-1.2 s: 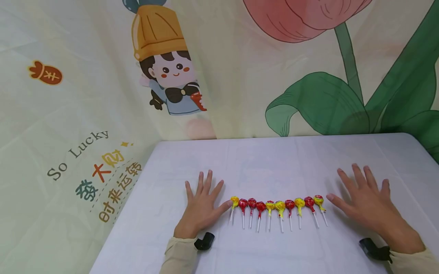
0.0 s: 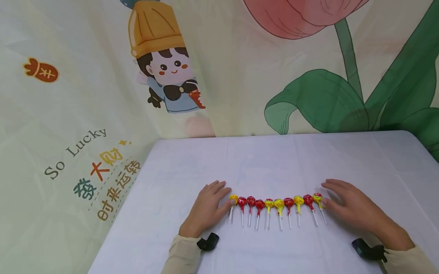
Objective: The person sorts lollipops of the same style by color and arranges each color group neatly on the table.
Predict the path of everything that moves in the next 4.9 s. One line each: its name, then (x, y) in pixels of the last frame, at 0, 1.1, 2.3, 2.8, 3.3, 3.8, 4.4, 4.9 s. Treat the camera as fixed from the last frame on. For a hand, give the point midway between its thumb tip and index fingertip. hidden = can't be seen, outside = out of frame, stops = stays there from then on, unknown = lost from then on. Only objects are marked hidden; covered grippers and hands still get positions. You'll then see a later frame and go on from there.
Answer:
yellow lollipop: (318, 200) (318, 200) (318, 201) (322, 194) (318, 181) (318, 172) (311, 166) (308, 165)
right hand: (307, 193) (303, 197) (305, 197) (308, 189) (306, 178) (304, 167) (298, 160) (294, 158)

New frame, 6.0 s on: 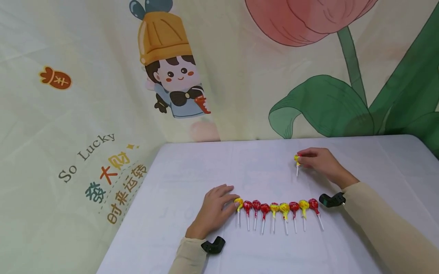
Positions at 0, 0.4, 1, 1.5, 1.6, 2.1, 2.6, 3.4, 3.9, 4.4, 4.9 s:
yellow lollipop: (298, 161) (293, 162) (291, 161) (288, 159) stops
right hand: (284, 156) (281, 156) (278, 155) (276, 154) (276, 154) (274, 154) (274, 154) (286, 154) (292, 166) (297, 175) (297, 186)

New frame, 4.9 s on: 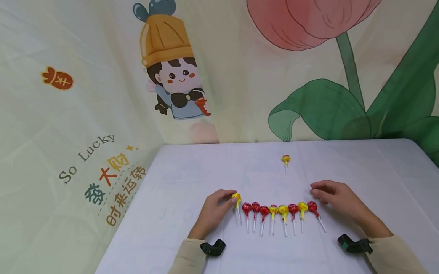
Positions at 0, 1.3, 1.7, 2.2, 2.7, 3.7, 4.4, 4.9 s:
yellow lollipop: (237, 200) (249, 179) (253, 177) (255, 168) (259, 164) (266, 159) (275, 159) (279, 159)
left hand: (225, 194) (236, 174) (241, 170) (243, 163) (247, 159) (255, 154) (261, 155) (266, 156)
right hand: (296, 187) (298, 198) stops

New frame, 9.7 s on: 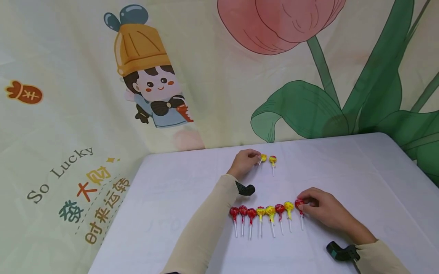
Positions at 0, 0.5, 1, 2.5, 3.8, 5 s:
red lollipop: (300, 207) (300, 207) (300, 206) (300, 205) (294, 187) (283, 178)
left hand: (248, 156) (251, 158) (252, 158) (243, 160) (231, 177) (228, 191)
right hand: (283, 201) (283, 200) (283, 201) (283, 200) (278, 183) (268, 174)

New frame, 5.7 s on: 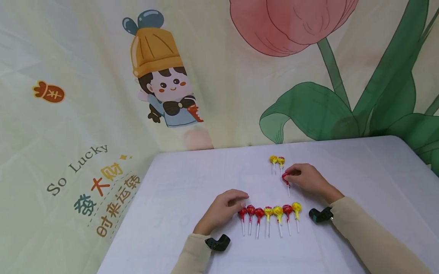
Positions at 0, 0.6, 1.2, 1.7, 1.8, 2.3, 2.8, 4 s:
red lollipop: (242, 213) (242, 213) (242, 213) (242, 213) (242, 213) (242, 212) (243, 212) (243, 202)
left hand: (235, 198) (233, 202) (231, 207) (232, 208) (232, 207) (232, 207) (232, 207) (231, 198)

